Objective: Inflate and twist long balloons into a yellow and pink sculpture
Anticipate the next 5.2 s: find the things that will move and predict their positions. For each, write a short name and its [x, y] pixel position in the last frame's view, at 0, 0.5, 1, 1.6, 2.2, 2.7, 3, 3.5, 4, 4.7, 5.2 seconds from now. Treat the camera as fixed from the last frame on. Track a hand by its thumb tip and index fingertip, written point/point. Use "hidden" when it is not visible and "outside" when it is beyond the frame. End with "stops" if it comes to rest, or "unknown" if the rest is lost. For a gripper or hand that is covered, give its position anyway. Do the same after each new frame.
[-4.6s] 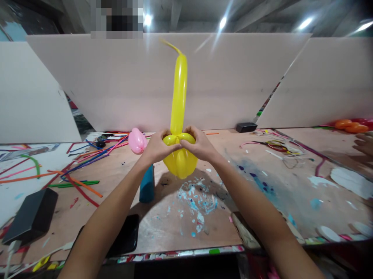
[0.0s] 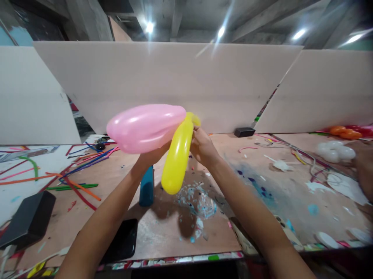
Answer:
yellow twisted balloon: [178, 153] [177, 149] [137, 118] [141, 124] [150, 115] [149, 111] [155, 110] [160, 113] [147, 133] [164, 109] [162, 112]
pink twisted balloon: hidden hidden [142, 95] [160, 108] [162, 98] [151, 114] [156, 114] [160, 117] [154, 107] [134, 115] [142, 124]
right hand: [189, 127]/[186, 129] [190, 126]/[174, 136] [168, 149]/[170, 155] [181, 141]/[178, 142] [171, 150]/[173, 138] [172, 143]/[173, 139] [176, 142]/[176, 137] [174, 147]/[181, 132] [176, 148]/[177, 130] [178, 140]/[178, 137] [180, 140]/[178, 146]

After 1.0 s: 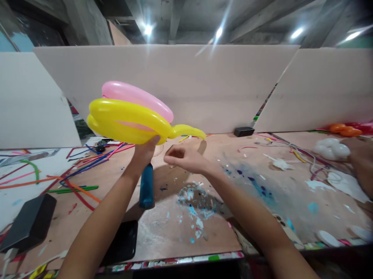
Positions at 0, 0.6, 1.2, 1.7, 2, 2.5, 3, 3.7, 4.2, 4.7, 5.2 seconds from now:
yellow twisted balloon: [135, 120] [140, 127] [149, 117] [147, 113] [153, 112] [158, 115] [145, 135] [161, 111] [160, 114] [158, 112] [159, 108]
pink twisted balloon: [140, 98] [158, 110] [160, 101] [149, 116] [154, 116] [158, 119] [152, 110] [132, 118] [140, 126] [155, 114] [161, 114]
left hand: [162, 137]/[161, 129] [159, 146]/[162, 136] [173, 147]/[173, 135] [179, 152]/[173, 145] [169, 150]/[171, 141] [175, 144]/[173, 135] [164, 140]/[169, 131] [136, 129]/[154, 122] [141, 127]/[160, 121] [148, 125]/[154, 117] [155, 133]/[162, 125]
right hand: [166, 150]/[169, 156] [179, 142]/[177, 143] [170, 151]/[171, 139] [170, 144]/[171, 141] [174, 143]/[174, 139] [173, 148]/[179, 133] [174, 149]/[175, 131] [176, 141]/[176, 138] [178, 141]/[177, 147] [175, 145]/[170, 136] [176, 143]/[175, 135]

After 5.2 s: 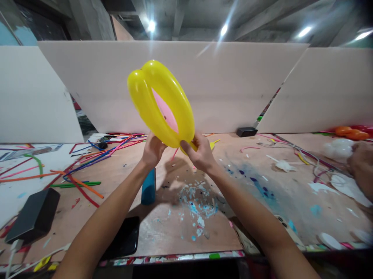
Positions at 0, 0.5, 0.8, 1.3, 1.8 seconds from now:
yellow twisted balloon: [164, 106] [157, 120] [152, 122] [151, 127] [146, 134]
left hand: [160, 131]/[166, 124] [176, 142]/[181, 131] [174, 139]/[176, 127] [173, 147]/[177, 138] [167, 152]/[172, 141]
right hand: [181, 142]/[180, 134] [179, 149]/[179, 138] [179, 146]/[180, 140] [181, 142]/[179, 145] [177, 145]/[175, 150]

